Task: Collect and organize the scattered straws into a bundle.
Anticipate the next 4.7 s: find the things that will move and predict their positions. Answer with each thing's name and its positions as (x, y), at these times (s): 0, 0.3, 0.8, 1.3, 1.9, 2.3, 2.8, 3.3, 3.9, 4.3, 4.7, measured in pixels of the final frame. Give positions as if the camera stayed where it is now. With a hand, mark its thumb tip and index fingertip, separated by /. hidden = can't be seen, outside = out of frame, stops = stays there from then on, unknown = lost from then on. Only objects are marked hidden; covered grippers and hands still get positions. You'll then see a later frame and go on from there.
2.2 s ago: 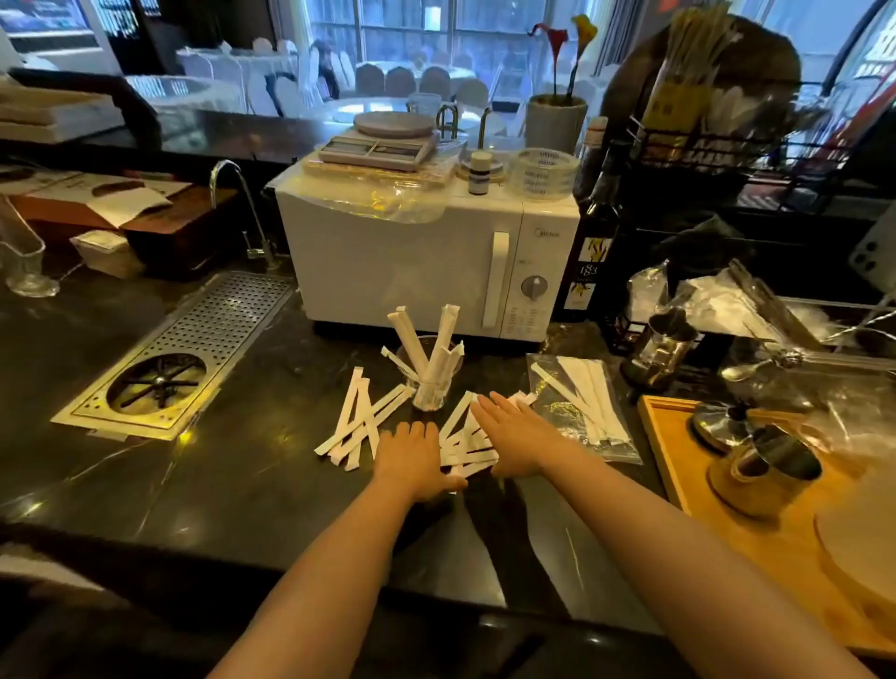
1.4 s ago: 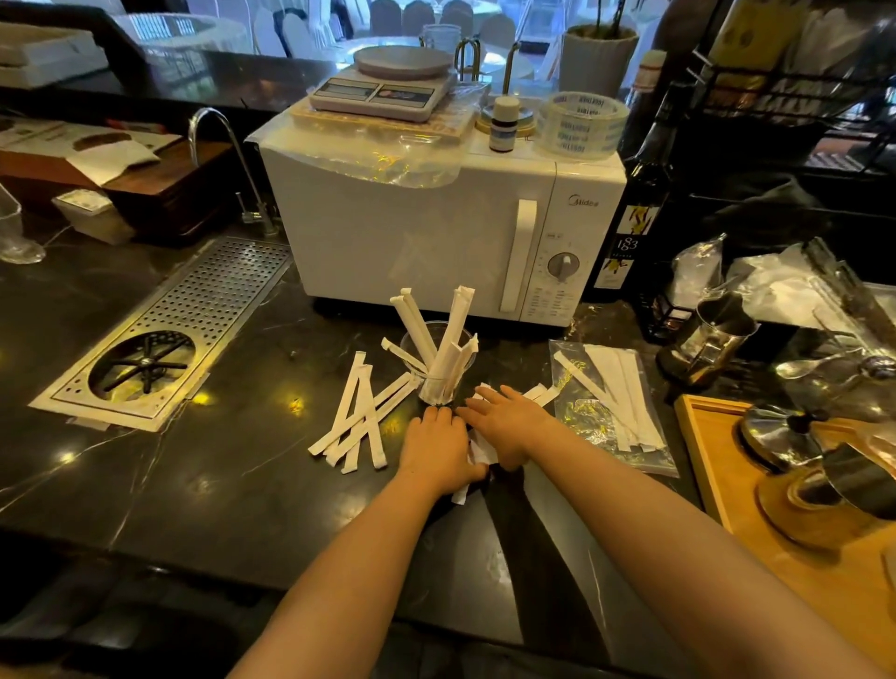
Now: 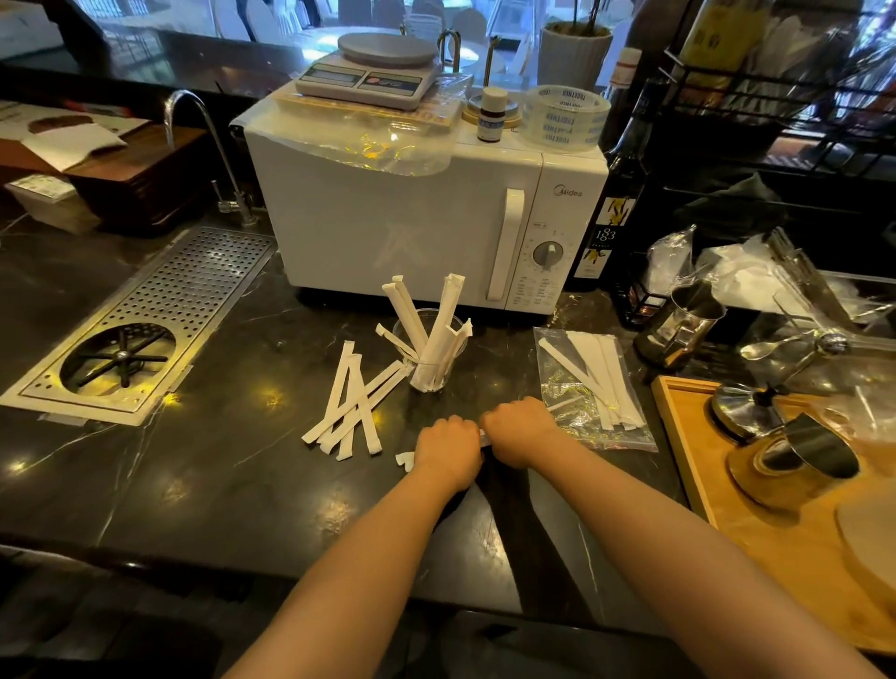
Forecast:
bunch of white paper-wrapped straws: (483, 438) (477, 426) (355, 425) (260, 385) (228, 366) (244, 362) (253, 363) (252, 361) (287, 348) (324, 353) (384, 354)
small bunch of white paper-wrapped straws: (351, 403) (351, 403) (351, 403) (351, 403) (360, 403) (358, 390) (351, 381) (343, 369) (314, 372) hidden hidden
left hand: (474, 441)/(462, 430) (472, 442)/(467, 437) (391, 420)/(388, 394) (279, 373)/(291, 389) (243, 366)/(254, 384) (259, 368)/(267, 384) (268, 368)/(274, 383) (284, 363)/(277, 382) (318, 360)/(315, 356) (350, 368)/(352, 367) (411, 372)/(418, 362)
right hand: (493, 432)/(491, 423) (469, 419)/(472, 411) (361, 419)/(356, 387) (254, 365)/(276, 300) (321, 390)/(395, 383) (321, 401)/(374, 379) (351, 402)/(361, 395) (329, 384)/(336, 389) (276, 381)/(289, 372) (308, 418)/(321, 375) (362, 391)/(380, 335)

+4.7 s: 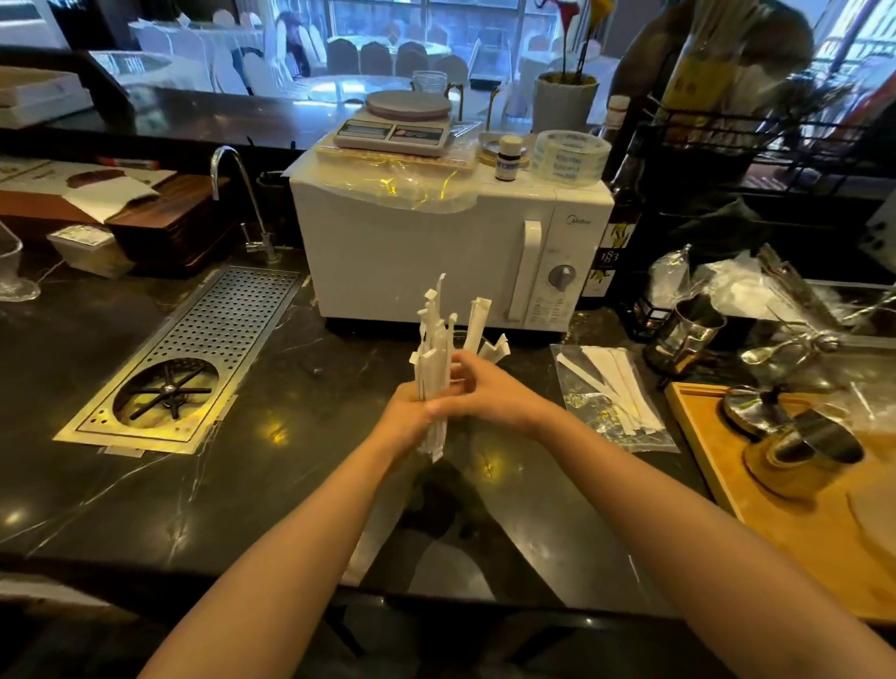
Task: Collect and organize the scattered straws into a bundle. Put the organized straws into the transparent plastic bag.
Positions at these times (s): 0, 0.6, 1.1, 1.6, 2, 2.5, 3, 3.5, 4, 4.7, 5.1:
bunch of white paper-wrapped straws: (434, 371) (519, 405) (518, 416) (524, 374) (512, 239) (474, 290) (467, 336) (465, 361) (465, 341) stops
left hand: (459, 386)/(461, 378) (533, 419)/(538, 407) (532, 422)/(534, 393) (539, 384)/(536, 358) (522, 258)/(528, 245) (486, 293)/(488, 285) (466, 304)/(463, 298) (453, 316)/(446, 304) (462, 309)/(449, 268) (622, 343)/(608, 297) (615, 425)/(595, 382)
right hand: (421, 405)/(428, 354) (499, 412)/(498, 392) (492, 423)/(495, 395) (509, 356)/(496, 346) (493, 222)/(479, 224) (460, 266)/(452, 262) (464, 287)/(451, 287) (450, 336)/(446, 299) (461, 312)/(459, 268) (619, 346)/(640, 310) (634, 410)/(661, 384)

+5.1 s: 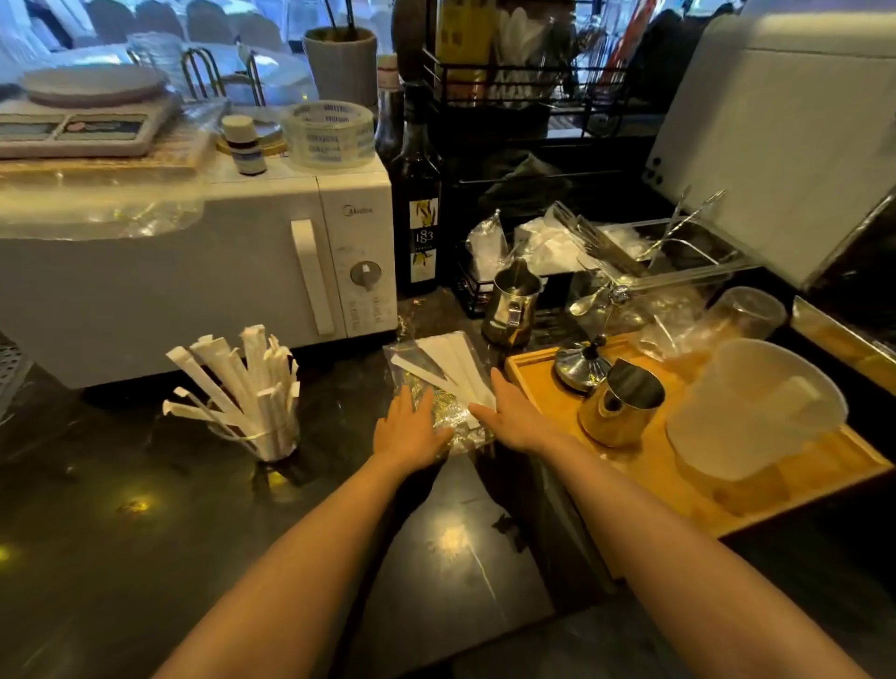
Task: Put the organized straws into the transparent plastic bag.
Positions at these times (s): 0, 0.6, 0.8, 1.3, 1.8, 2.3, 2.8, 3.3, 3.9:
clear plastic zip bag: (445, 392) (448, 395) (451, 396) (444, 387) (392, 407) (307, 480) (243, 537) (142, 543) (106, 521)
spare set of white paper-wrapped straws: (454, 372) (459, 382) (461, 383) (448, 380) (384, 435) (309, 503) (245, 556) (149, 582) (104, 532)
left hand: (453, 427)/(428, 383) (461, 450)/(448, 430) (447, 448)/(449, 439) (448, 417)/(441, 422) (385, 390)/(390, 409) (273, 418)/(266, 461) (180, 459)/(194, 496) (55, 469)/(72, 508) (16, 486)/outside
right hand: (466, 408)/(492, 368) (480, 430)/(501, 407) (479, 438)/(496, 421) (486, 382)/(487, 361) (385, 376)/(408, 321) (286, 420)/(281, 454) (171, 468)/(181, 512) (62, 472)/(52, 538) (90, 471)/(94, 506)

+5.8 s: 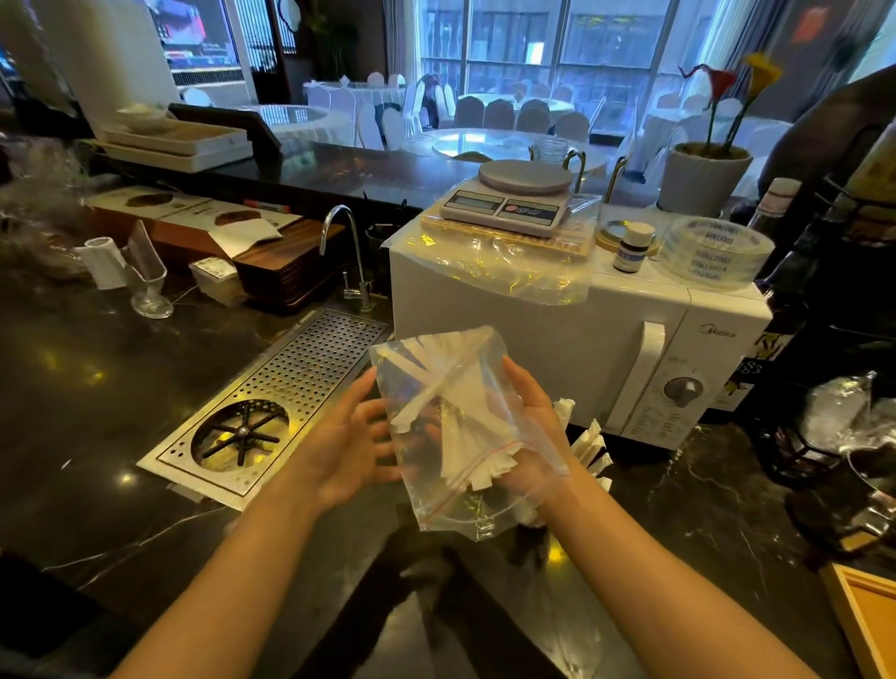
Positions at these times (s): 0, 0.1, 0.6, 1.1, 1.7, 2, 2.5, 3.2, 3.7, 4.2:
clear plastic zip bag: (459, 430) (462, 423) (548, 372) (567, 361) (566, 348) (575, 318) (613, 305) (779, 424) (733, 575) (714, 584)
spare set of white paper-wrapped straws: (456, 406) (459, 402) (550, 366) (566, 377) (546, 437) stops
left hand: (382, 371)/(426, 397) (418, 362)/(461, 384) (564, 345)/(579, 315) (576, 338)/(596, 298) (557, 321)/(584, 310) (551, 282)/(569, 280) (592, 265)/(602, 267) (743, 373)/(761, 389) (702, 622)/(694, 584) (663, 623)/(670, 564)
right hand: (474, 387)/(463, 389) (475, 365)/(439, 369) (548, 327)/(530, 319) (572, 332)/(567, 304) (593, 335)/(602, 299) (597, 343)/(611, 310) (668, 353)/(646, 350) (872, 500)/(879, 518) (823, 636)/(821, 652) outside

